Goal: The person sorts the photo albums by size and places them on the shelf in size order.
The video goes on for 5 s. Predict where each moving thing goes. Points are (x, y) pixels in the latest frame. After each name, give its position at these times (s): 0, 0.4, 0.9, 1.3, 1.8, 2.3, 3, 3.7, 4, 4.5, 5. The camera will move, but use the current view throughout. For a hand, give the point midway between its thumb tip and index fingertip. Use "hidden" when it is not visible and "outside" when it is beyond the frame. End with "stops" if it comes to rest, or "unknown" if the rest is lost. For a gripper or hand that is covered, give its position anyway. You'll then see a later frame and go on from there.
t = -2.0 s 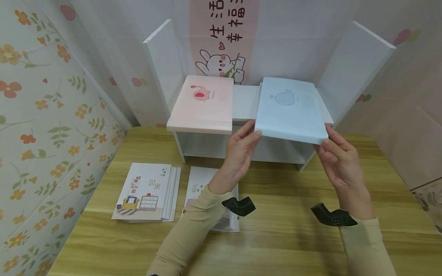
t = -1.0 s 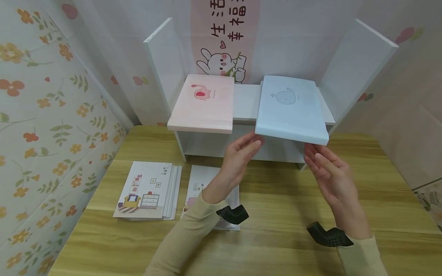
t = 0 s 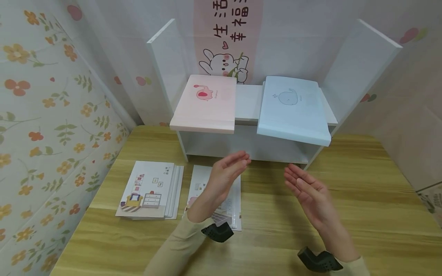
left hand: (248, 158) (242, 166) (236, 175) (229, 180) (214, 185) (193, 191) (189, 203) (192, 206) stops
right hand: (297, 174) (287, 183) (272, 193) (259, 199) (250, 202) (248, 204) (247, 206) (248, 202) (247, 204) (243, 204) (241, 208)

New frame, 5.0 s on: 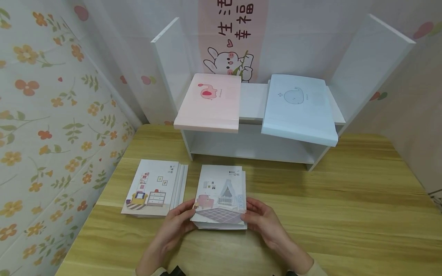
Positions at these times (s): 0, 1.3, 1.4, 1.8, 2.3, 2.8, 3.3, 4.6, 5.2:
small album stack with pink armchair cover: (220, 196) (228, 186) (229, 184) (229, 180) (227, 168) (225, 158) (221, 153) (220, 147) (221, 146)
left hand: (199, 206) (203, 205) (203, 205) (204, 201) (204, 184) (201, 171) (198, 163) (202, 159) (204, 156)
right hand: (245, 208) (255, 204) (256, 203) (256, 200) (253, 188) (250, 175) (244, 167) (242, 164) (242, 163)

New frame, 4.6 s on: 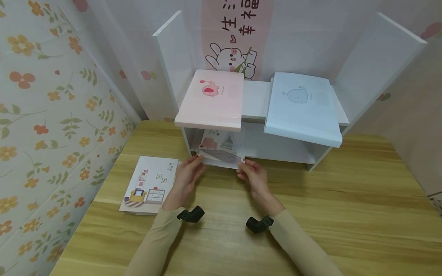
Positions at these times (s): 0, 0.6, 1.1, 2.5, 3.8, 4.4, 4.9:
left hand: (203, 157) (204, 155) (206, 154) (193, 172) (142, 178) (127, 182) (128, 189)
right hand: (243, 163) (243, 162) (244, 160) (229, 181) (208, 189) (190, 198) (186, 202)

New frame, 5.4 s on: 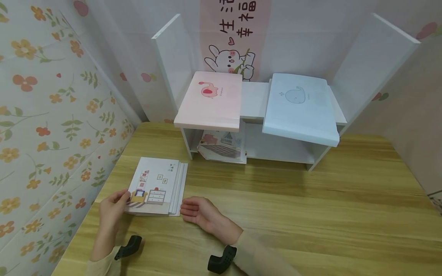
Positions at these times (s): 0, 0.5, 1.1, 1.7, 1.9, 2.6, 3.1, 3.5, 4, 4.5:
small album stack with yellow armchair cover: (156, 186) (156, 186) (156, 186) (160, 184) (160, 184) (159, 183) (158, 183) (161, 182) (168, 183) (176, 183)
left hand: (129, 192) (129, 193) (131, 192) (136, 193) (136, 193) (135, 196) (131, 199) (132, 201) (140, 204) (147, 205)
right hand: (185, 202) (183, 202) (178, 204) (174, 202) (178, 200) (179, 204) (181, 203) (187, 206) (194, 209) (203, 210)

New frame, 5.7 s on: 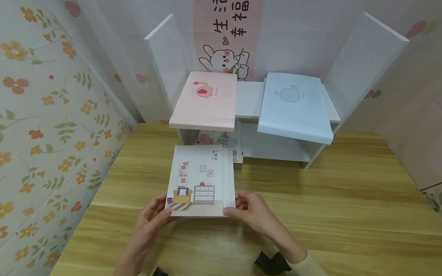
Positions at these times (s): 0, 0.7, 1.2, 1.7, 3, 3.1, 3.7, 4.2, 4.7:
small album stack with yellow armchair cover: (201, 180) (218, 176) (231, 173) (247, 166) (272, 157) (274, 157) (279, 153) (280, 151) (280, 148)
left hand: (173, 202) (191, 195) (204, 189) (220, 180) (248, 167) (250, 166) (257, 161) (258, 159) (260, 155)
right hand: (228, 210) (245, 205) (257, 202) (272, 196) (298, 182) (299, 180) (302, 176) (303, 174) (304, 171)

